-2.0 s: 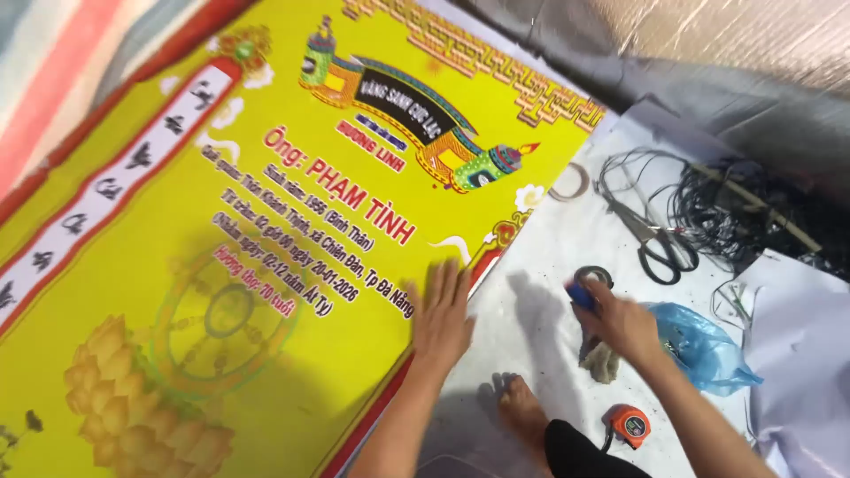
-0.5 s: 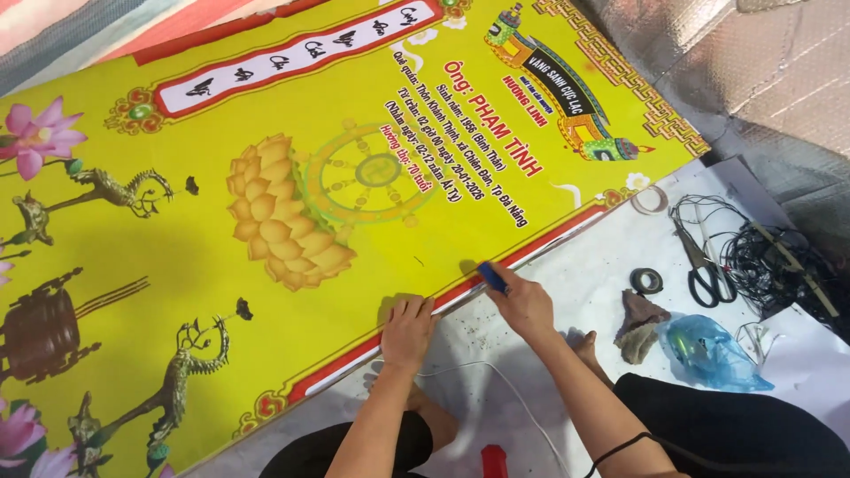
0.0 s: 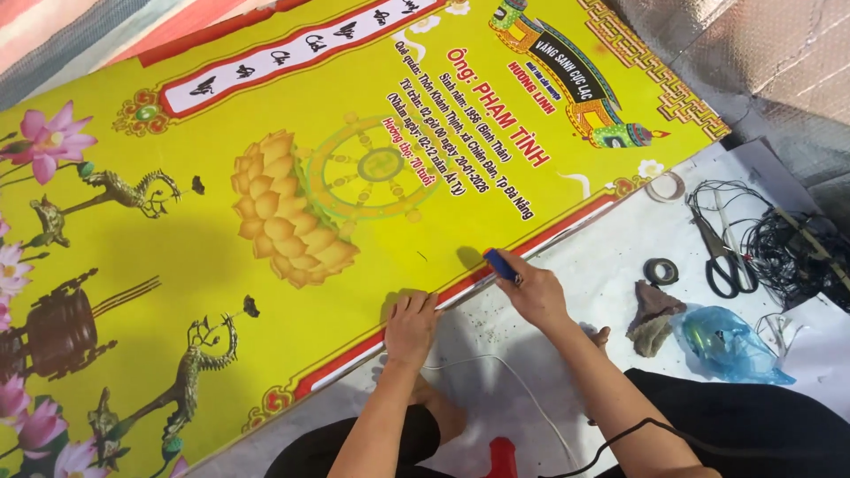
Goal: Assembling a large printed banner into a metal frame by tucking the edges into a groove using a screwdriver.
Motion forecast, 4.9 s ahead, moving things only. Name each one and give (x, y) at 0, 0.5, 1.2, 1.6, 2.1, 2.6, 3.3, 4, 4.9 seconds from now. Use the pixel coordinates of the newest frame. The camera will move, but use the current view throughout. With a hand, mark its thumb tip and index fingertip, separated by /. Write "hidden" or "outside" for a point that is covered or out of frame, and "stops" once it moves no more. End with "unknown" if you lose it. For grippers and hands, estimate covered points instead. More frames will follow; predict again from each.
blue and orange screwdriver: (509, 272) (492, 276) (496, 267) (560, 275) (573, 300) (605, 277) stops
left hand: (443, 310)/(434, 297) (441, 308)/(436, 296) (441, 311)/(434, 299) (470, 299)/(473, 283) (482, 284)/(478, 272) (480, 285)/(478, 273) (479, 285)/(476, 271) (494, 271)/(492, 255) (496, 276)/(493, 263)
right hand: (498, 281)/(499, 251) (491, 287)/(486, 261) (496, 282)/(495, 257) (550, 261)/(566, 251) (557, 286)/(574, 263) (505, 267)/(505, 276) (510, 252)/(508, 271) (512, 249)/(512, 268) (555, 231)/(548, 250)

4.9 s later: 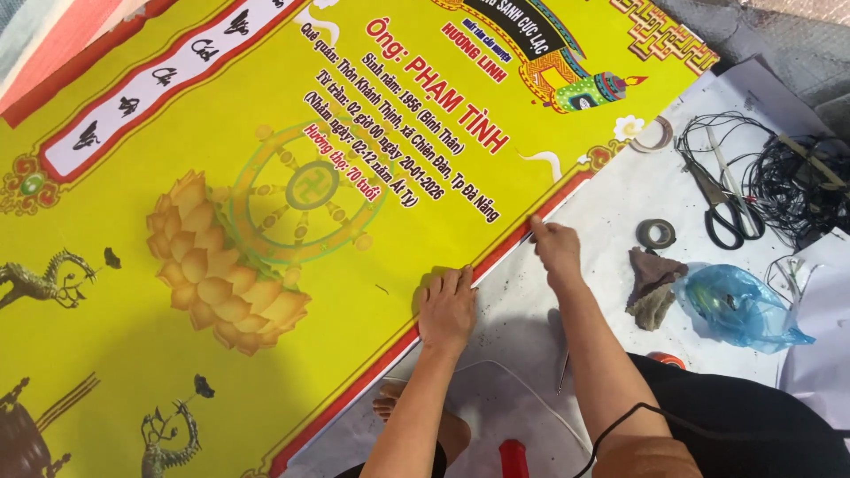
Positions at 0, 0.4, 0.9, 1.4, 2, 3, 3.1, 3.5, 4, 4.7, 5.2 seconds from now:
left hand: (472, 289)/(468, 272) (470, 293)/(464, 273) (452, 316)/(446, 290) (543, 239)/(542, 202) (551, 210)/(548, 187) (538, 218)/(534, 199) (536, 220)/(531, 199) (536, 221)/(535, 201) (541, 212)/(535, 205) (550, 203)/(546, 188) (553, 201)/(549, 182)
right hand: (535, 219)/(531, 241) (536, 212)/(532, 234) (544, 217)/(554, 240) (556, 188)/(556, 208) (567, 177)/(564, 198) (539, 206)/(548, 223) (537, 202)/(545, 223) (542, 209)/(543, 225) (556, 189)/(554, 211) (582, 157)/(579, 180) (583, 156)/(576, 176)

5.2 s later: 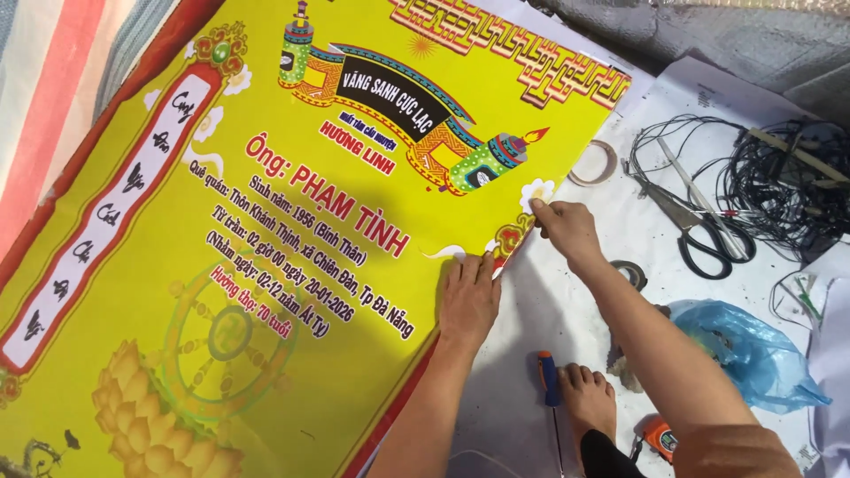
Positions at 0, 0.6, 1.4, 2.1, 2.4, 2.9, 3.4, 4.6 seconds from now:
right hand: (535, 203)/(536, 224) (547, 182)/(546, 202) (568, 157)/(563, 177) (576, 143)/(575, 164) (581, 143)/(579, 162) (588, 133)/(585, 151) (607, 118)/(606, 139) (587, 134)/(592, 155)

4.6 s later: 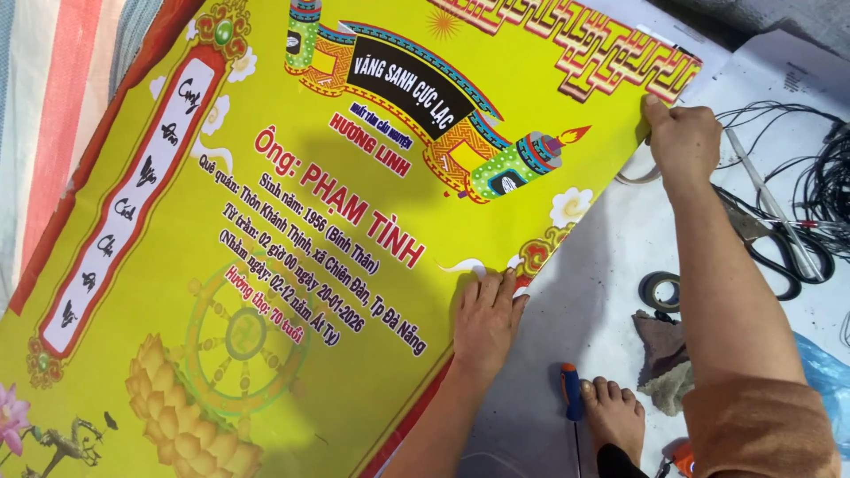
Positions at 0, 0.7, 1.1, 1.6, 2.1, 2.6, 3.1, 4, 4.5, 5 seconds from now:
left hand: (525, 296)/(509, 271) (530, 298)/(516, 274) (530, 294)/(516, 276) (528, 294)/(515, 278) (527, 292)/(511, 282) (528, 291)/(510, 285) (532, 296)/(512, 286) (540, 295)/(521, 283) (483, 363)/(472, 340) (491, 357)/(479, 332)
right hand: (653, 99)/(657, 125) (611, 170)/(620, 194) (588, 191)/(596, 220) (549, 239)/(561, 268) (583, 192)/(589, 220) (604, 152)/(608, 175) (634, 137)/(630, 158) (559, 230)/(572, 260) (552, 243)/(562, 274) (516, 304)/(527, 338)

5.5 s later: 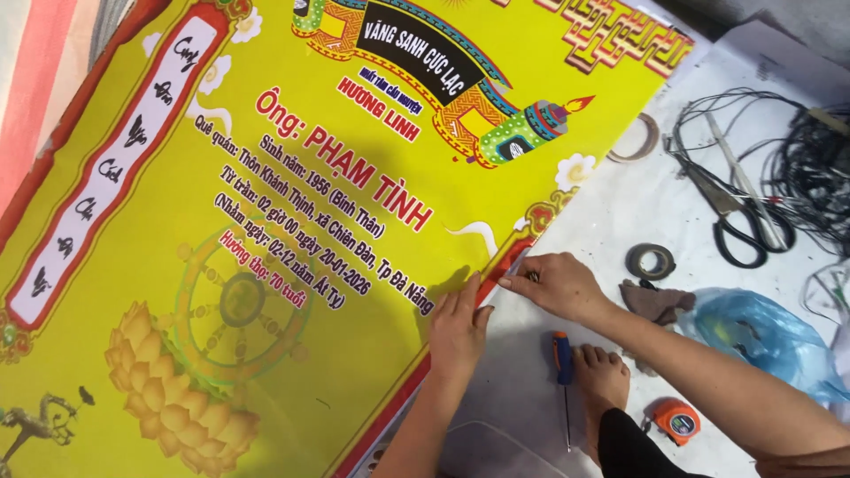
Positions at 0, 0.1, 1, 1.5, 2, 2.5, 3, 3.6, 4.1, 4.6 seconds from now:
left hand: (488, 309)/(477, 277) (485, 321)/(478, 284) (419, 404)/(410, 383) (418, 407)/(408, 389) (419, 405)/(409, 387) (421, 403)/(411, 385) (438, 375)/(433, 354) (443, 375)/(433, 356) (458, 371)/(450, 348) (442, 381)/(439, 354)
right hand: (504, 280)/(524, 289) (509, 285)/(531, 291) (441, 358)/(451, 365) (423, 374)/(437, 386) (424, 369)/(437, 380) (446, 347)/(456, 361) (450, 340)/(458, 354) (466, 321)/(470, 336) (485, 303)/(489, 319) (479, 300)/(486, 309)

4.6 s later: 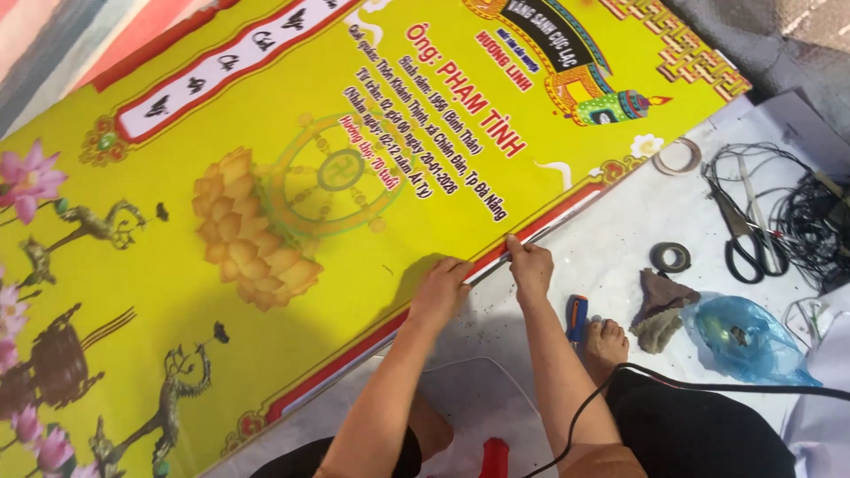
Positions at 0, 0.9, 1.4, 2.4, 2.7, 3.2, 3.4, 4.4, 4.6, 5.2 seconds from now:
blue and orange screwdriver: (575, 333) (575, 333) (575, 333) (567, 324) (584, 284) (515, 227) (531, 255) (407, 348) (394, 343) (428, 314)
left hand: (468, 289)/(471, 267) (392, 323)/(390, 311) (381, 327)/(384, 316) (394, 329)/(383, 315) (402, 336)/(390, 313) (482, 475)/(482, 459) (420, 433)/(420, 421) (369, 354)/(362, 342) (365, 351)/(357, 339) (371, 339)/(355, 339)
right hand: (510, 239)/(509, 254) (428, 290)/(430, 308) (435, 300)/(445, 313) (566, 320)/(580, 316) (578, 279)/(596, 274) (512, 228)/(515, 197) (520, 256)/(518, 226) (409, 349)/(399, 317) (397, 342)/(387, 312) (436, 302)/(440, 291)

